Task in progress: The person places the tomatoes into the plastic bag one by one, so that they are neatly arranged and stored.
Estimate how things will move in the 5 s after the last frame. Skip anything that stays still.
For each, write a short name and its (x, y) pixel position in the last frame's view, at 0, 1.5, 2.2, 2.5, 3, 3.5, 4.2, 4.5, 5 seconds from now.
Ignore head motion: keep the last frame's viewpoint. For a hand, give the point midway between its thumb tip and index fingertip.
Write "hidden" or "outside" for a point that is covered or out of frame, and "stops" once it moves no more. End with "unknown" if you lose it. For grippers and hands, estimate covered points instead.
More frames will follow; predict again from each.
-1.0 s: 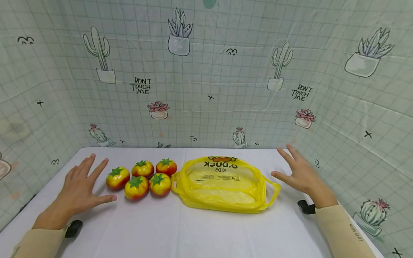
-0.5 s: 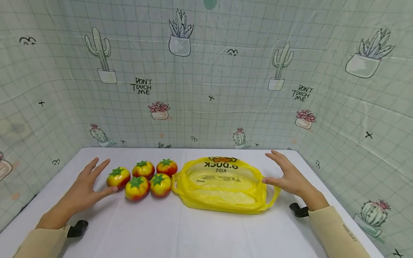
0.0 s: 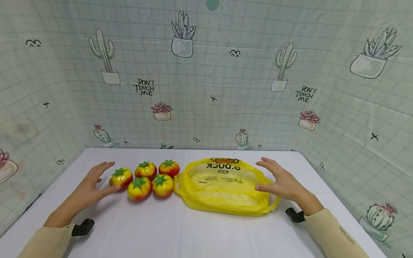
yellow-red tomato: (121, 179) (123, 179) (121, 179) (119, 177) (122, 171) (137, 172) (161, 178) (173, 179) (198, 182)
left hand: (122, 174) (128, 178) (127, 178) (125, 176) (126, 170) (141, 171) (165, 178) (177, 179) (201, 182)

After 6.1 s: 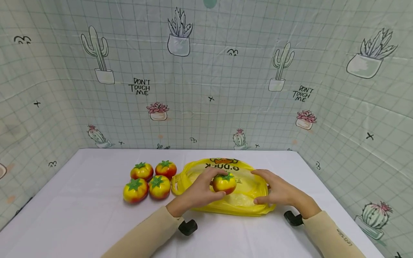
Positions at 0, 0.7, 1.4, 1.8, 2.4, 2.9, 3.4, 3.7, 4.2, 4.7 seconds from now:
yellow-red tomato: (225, 183) (236, 185) (242, 181) stops
left hand: (228, 183) (240, 184) (244, 180) (244, 180) (244, 181) (243, 179) (244, 178) (244, 177) (243, 176) (238, 176)

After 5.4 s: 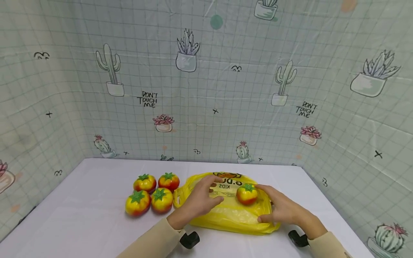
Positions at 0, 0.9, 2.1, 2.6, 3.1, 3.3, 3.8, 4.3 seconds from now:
left hand: (225, 188) (198, 183) (156, 184) (152, 189) (149, 193) (149, 195) stops

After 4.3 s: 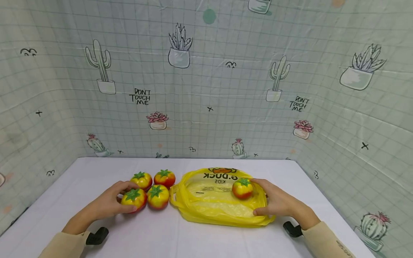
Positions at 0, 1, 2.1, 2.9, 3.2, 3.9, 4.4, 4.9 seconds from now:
yellow-red tomato: (134, 201) (133, 200) (134, 197) (141, 197) (144, 197) (157, 199) (171, 198) (184, 198)
left hand: (142, 197) (141, 196) (141, 192) (148, 192) (152, 193) (165, 195) (178, 195) (190, 196)

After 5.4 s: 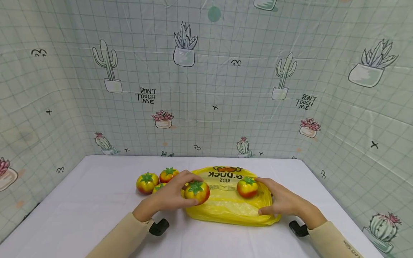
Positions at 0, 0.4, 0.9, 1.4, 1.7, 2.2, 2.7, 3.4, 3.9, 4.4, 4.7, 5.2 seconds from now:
yellow-red tomato: (197, 192) (202, 189) (209, 185) (217, 184) (220, 183) (223, 184) (226, 185) stops
left hand: (203, 190) (207, 187) (215, 183) (222, 182) (226, 182) (229, 182) (231, 183) (230, 182) (228, 181) (228, 180) (228, 180) (223, 178)

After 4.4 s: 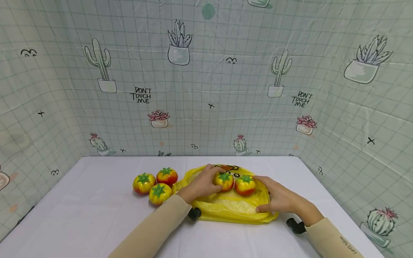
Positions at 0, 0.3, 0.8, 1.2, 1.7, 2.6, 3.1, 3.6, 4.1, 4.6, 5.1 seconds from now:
left hand: (225, 178) (225, 178) (220, 177) (214, 180) (202, 183) (171, 178) (154, 177) (148, 178) stops

